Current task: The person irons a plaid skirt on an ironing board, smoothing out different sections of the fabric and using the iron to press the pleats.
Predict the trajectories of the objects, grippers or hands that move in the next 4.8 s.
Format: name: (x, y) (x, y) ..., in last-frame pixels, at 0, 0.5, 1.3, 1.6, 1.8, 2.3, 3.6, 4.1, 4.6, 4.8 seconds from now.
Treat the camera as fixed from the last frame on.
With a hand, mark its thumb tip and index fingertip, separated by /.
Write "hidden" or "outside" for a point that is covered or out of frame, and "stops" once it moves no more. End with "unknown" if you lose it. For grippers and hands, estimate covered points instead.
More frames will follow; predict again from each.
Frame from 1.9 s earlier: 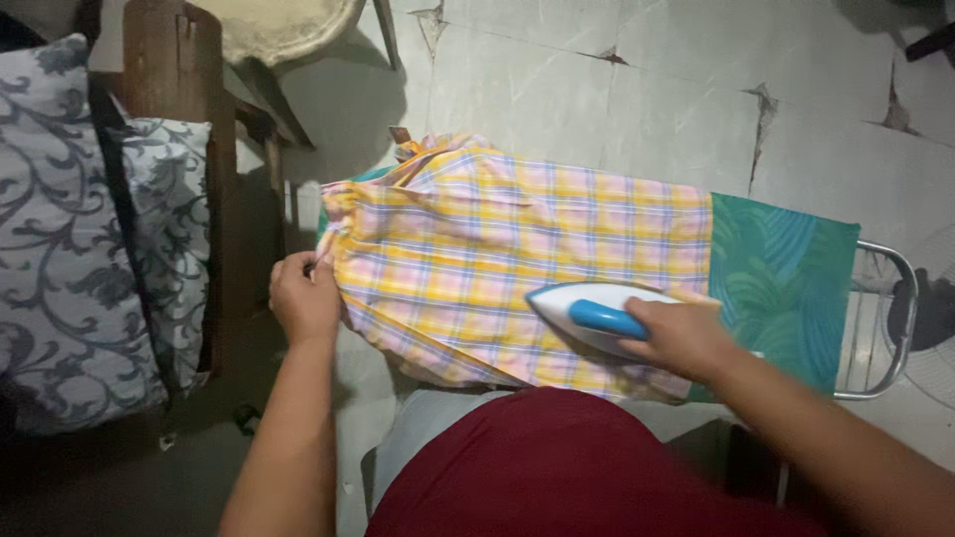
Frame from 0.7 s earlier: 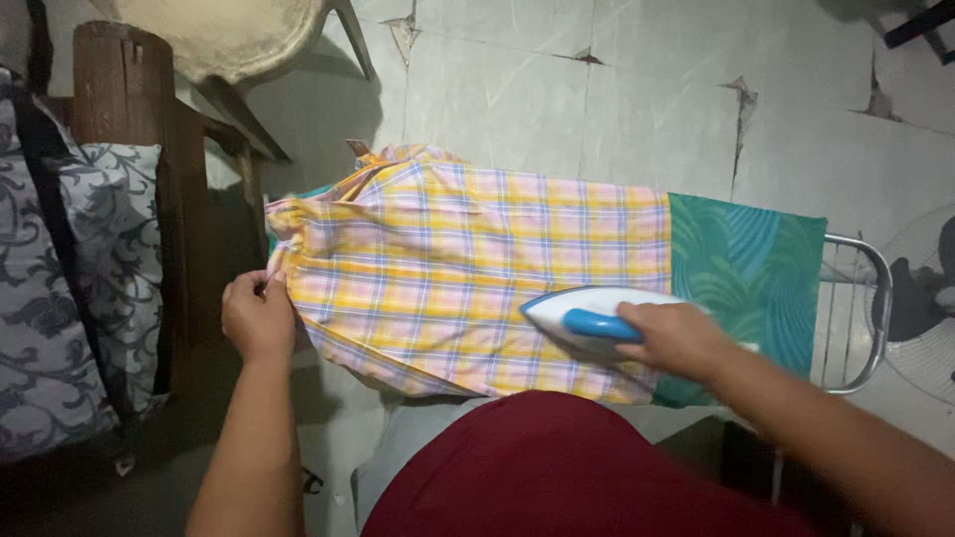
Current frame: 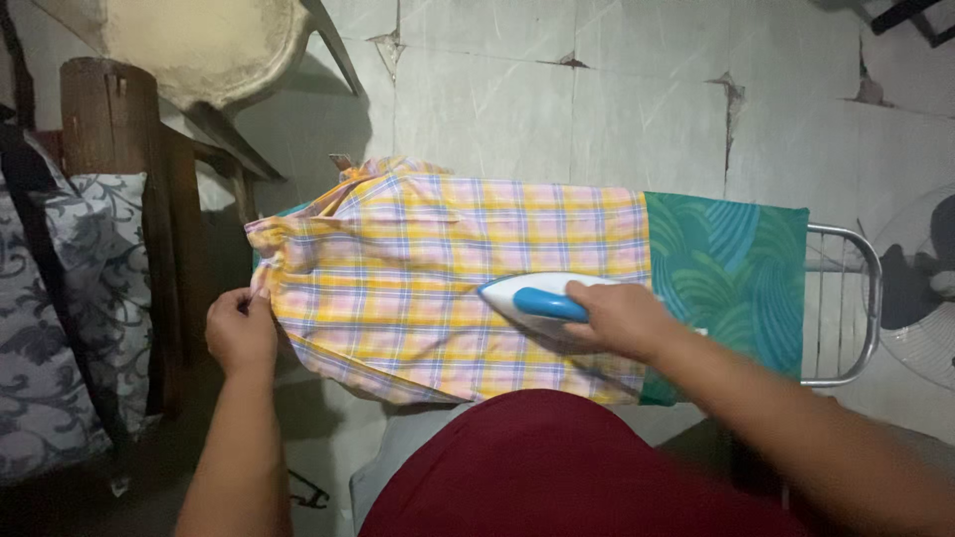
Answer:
white and blue iron: (558, 304) (546, 301) (610, 287) (626, 245) (615, 243) (550, 285) (405, 278) (545, 266) (489, 262) (540, 258)
yellow and pink plaid skirt: (452, 288) (447, 286) (456, 289) (461, 289) (459, 292) (447, 294) (463, 323) (453, 291) stops
left hand: (261, 294)/(249, 297) (261, 293)/(248, 298) (266, 294)/(251, 293) (407, 310)/(412, 282) (446, 312)/(448, 287) (420, 346)/(426, 330) (267, 288)/(260, 290) (261, 292)/(253, 292) stops
right hand: (566, 330)/(576, 304) (558, 324)/(565, 296) (622, 306)/(630, 286) (642, 264)/(649, 238) (632, 262)/(638, 236) (567, 312)/(572, 285) (410, 303)/(418, 275) (560, 288)/(567, 261) (502, 280)/(513, 253) (549, 276)/(557, 245)

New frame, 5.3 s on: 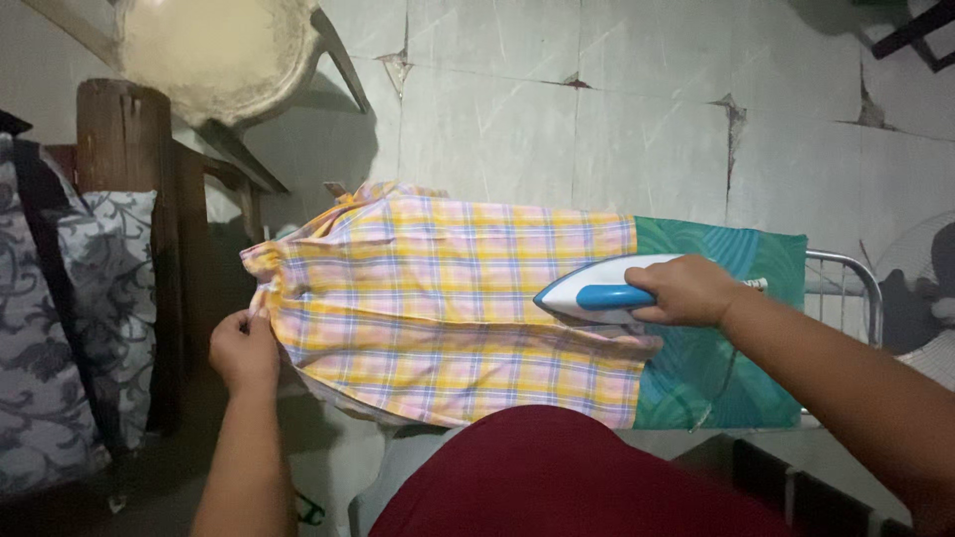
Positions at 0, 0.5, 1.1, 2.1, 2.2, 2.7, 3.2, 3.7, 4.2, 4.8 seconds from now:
white and blue iron: (619, 292) (608, 266) (601, 301) (581, 307) (559, 306) (542, 320) (535, 304) (554, 301) (619, 274) (652, 272)
left hand: (262, 312)/(252, 315) (259, 312)/(248, 316) (263, 313)/(253, 318) (259, 313)/(249, 319) (259, 312)/(248, 318) (260, 313)/(249, 316) (250, 319)/(241, 318) (251, 314)/(243, 317) (252, 317)/(245, 320) (281, 305)/(274, 289)
right hand: (639, 314)/(643, 294) (622, 281)/(631, 255) (618, 328)/(618, 303) (591, 334)/(597, 304) (569, 332)/(573, 303) (558, 351)/(559, 322) (546, 333)/(550, 303) (565, 329)/(572, 302) (632, 292)/(633, 260) (651, 281)/(669, 257)

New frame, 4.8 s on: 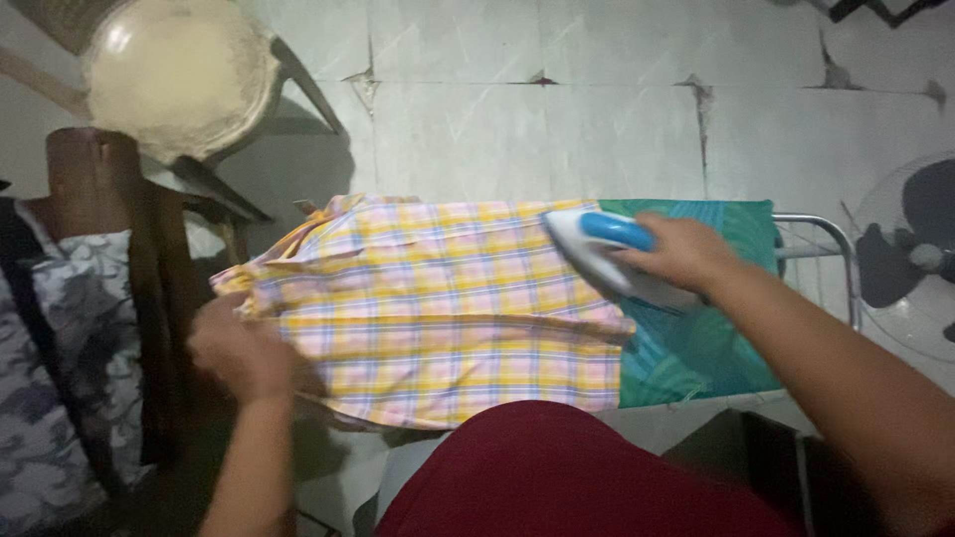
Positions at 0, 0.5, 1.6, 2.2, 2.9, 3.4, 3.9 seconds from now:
white and blue iron: (618, 251) (684, 382) (615, 338) (830, 291) (833, 299) stops
yellow and pink plaid skirt: (433, 313) (429, 297) (438, 295) (443, 301) (447, 313) (452, 313) (538, 312)
left hand: (255, 321)/(246, 307) (493, 306)/(497, 299) (507, 298)/(500, 300) (500, 323)/(500, 316) (298, 327)/(275, 311) (250, 303)/(215, 301) (344, 365)/(341, 366)
right hand: (616, 260)/(635, 234) (692, 415)/(704, 387) (614, 355)/(631, 332) (812, 278)/(850, 282) (675, 241)/(690, 228) (595, 220)/(605, 231) (697, 326)/(703, 338)

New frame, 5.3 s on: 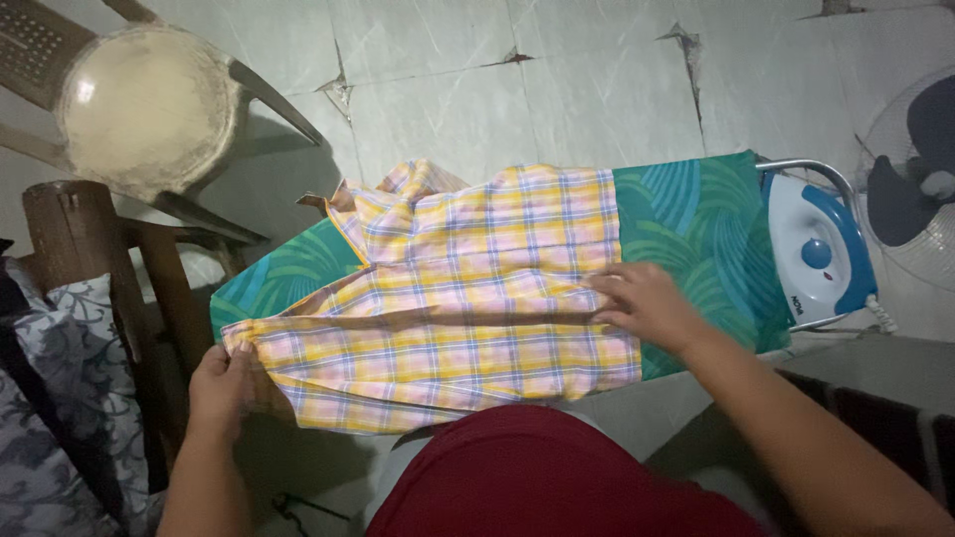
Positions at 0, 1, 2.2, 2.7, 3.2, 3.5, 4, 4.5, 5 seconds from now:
white and blue iron: (818, 251) (818, 251) (818, 251) (818, 251) (818, 251) (833, 265) (626, 307) (504, 316) (393, 324)
yellow and pink plaid skirt: (455, 301) (451, 302) (447, 302) (447, 300) (446, 302) (446, 302) (446, 302) (446, 302) (444, 319)
left hand: (245, 344)/(253, 345) (238, 344)/(246, 344) (226, 334)/(215, 332) (469, 340)/(450, 292) (468, 339)/(449, 292) (470, 342)/(451, 293) (471, 336)/(452, 289) (394, 329)/(383, 298) (226, 342)/(221, 344)
right hand: (598, 321)/(591, 283) (613, 306)/(588, 280) (589, 290)/(594, 281) (609, 291)/(618, 278) (851, 256)/(888, 245) (835, 268)/(865, 266) (645, 325)/(650, 295) (533, 330)/(539, 303) (441, 332)/(450, 309)

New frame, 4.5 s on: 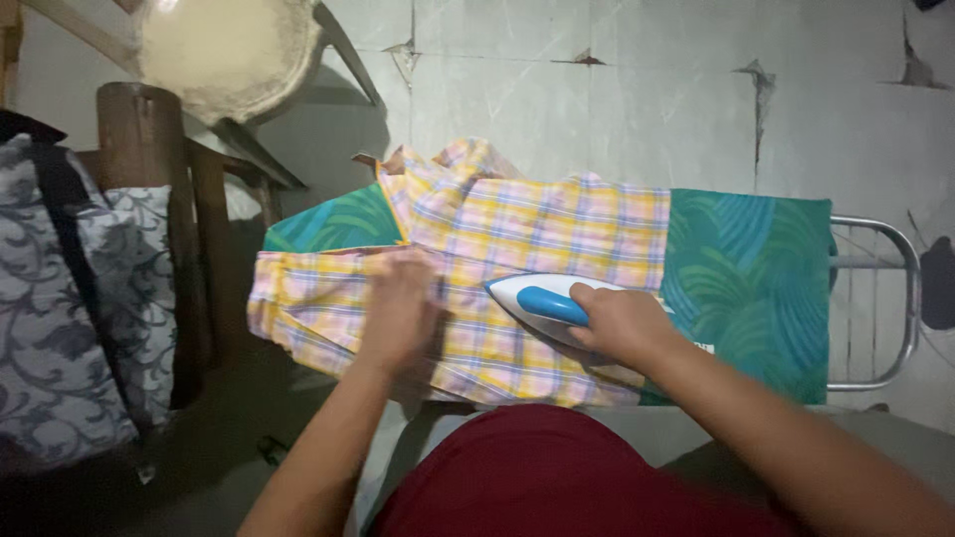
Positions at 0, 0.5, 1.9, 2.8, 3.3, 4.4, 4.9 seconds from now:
white and blue iron: (564, 310) (440, 296) (562, 301) (366, 285) (454, 288) (643, 261) (533, 281)
yellow and pink plaid skirt: (470, 286) (466, 306) (474, 290) (485, 255) (469, 301) (468, 289) (466, 293)
left hand: (430, 304)/(424, 272) (258, 284)/(251, 285) (262, 280)/(254, 287) (267, 277)/(260, 287) (261, 278)/(255, 284) (436, 307)/(453, 298) (426, 337)/(438, 322)
right hand: (573, 332)/(583, 306) (482, 316)/(495, 294) (615, 328)/(620, 297) (408, 307)/(415, 282) (499, 309)/(501, 282) (664, 277)/(667, 246) (564, 297)/(563, 271)

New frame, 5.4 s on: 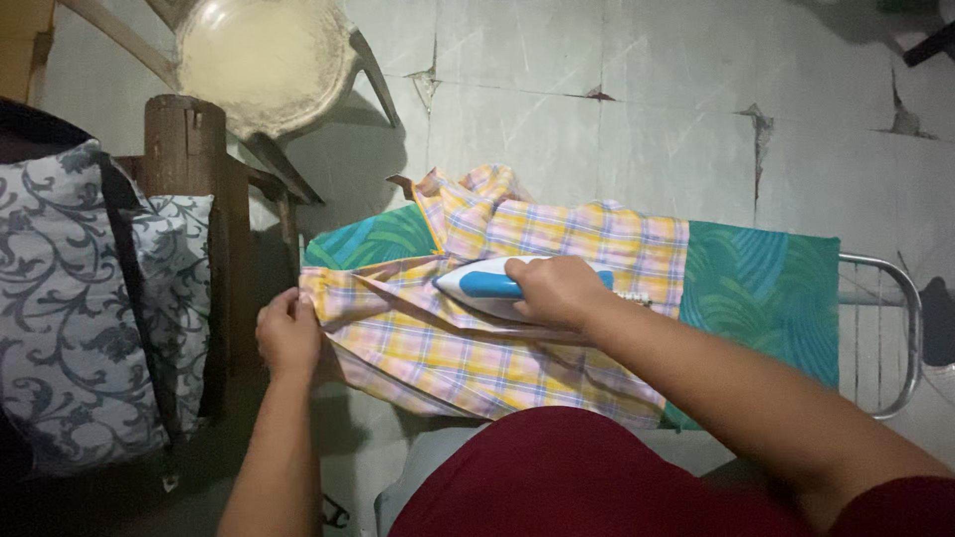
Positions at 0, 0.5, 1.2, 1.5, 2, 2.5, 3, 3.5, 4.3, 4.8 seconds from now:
white and blue iron: (507, 288) (525, 283) (580, 289) (638, 299) (887, 327) (891, 344) stops
yellow and pink plaid skirt: (500, 322) (487, 317) (488, 310) (486, 304) (487, 296) (493, 303) (505, 305) (642, 302) (635, 307) (642, 314)
left hand: (298, 297)/(288, 291) (287, 278)/(285, 278) (292, 280)/(289, 281) (294, 282)/(290, 282) (307, 297)/(289, 285) (321, 304)/(306, 299) (323, 306)/(312, 299) (465, 364)/(459, 355) (539, 305)/(528, 304) (490, 313)/(485, 308)
right hand: (521, 305)/(521, 280) (543, 308)/(544, 281) (580, 313)/(582, 290) (629, 319)/(634, 294) (847, 320)/(879, 315) (847, 330)/(879, 332) (628, 251)/(644, 246) (765, 354)/(789, 346) (589, 319)/(586, 315) (627, 373)/(618, 368)

